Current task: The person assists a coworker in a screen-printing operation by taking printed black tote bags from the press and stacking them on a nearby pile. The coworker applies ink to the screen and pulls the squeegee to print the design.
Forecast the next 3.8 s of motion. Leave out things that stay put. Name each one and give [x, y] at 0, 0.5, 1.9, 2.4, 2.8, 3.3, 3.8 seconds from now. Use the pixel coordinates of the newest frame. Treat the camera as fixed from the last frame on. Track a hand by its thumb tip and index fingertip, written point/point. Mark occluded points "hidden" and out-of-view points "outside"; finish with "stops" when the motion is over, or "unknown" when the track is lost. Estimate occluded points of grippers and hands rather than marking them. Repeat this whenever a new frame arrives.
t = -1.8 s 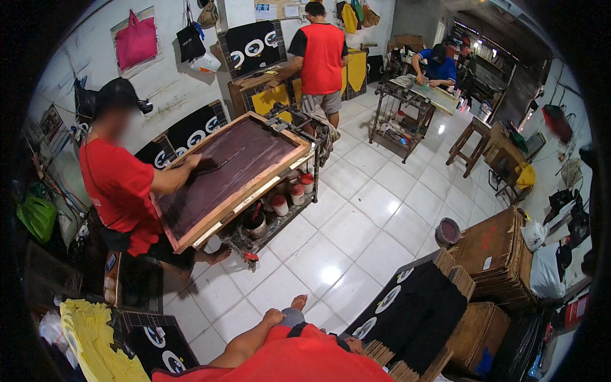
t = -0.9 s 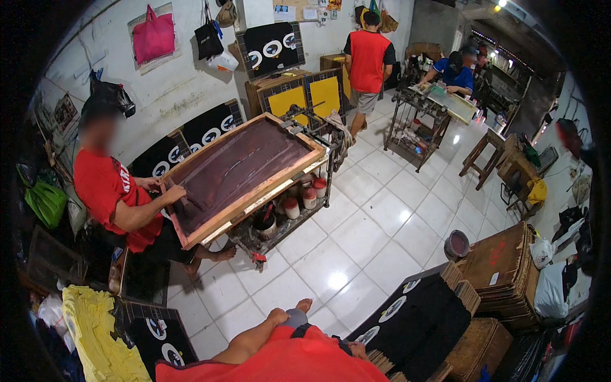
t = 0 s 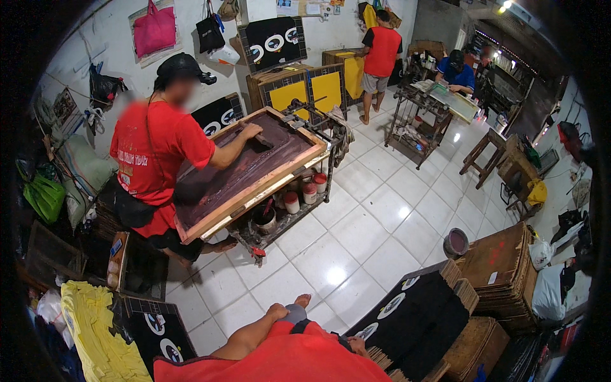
left hand: [290, 313]/[284, 312] [290, 312]/[283, 312] [289, 312]/[283, 312] [288, 311]/[282, 311] [288, 311]/[283, 312] [286, 311]/[282, 311] [234, 273]/[235, 272]

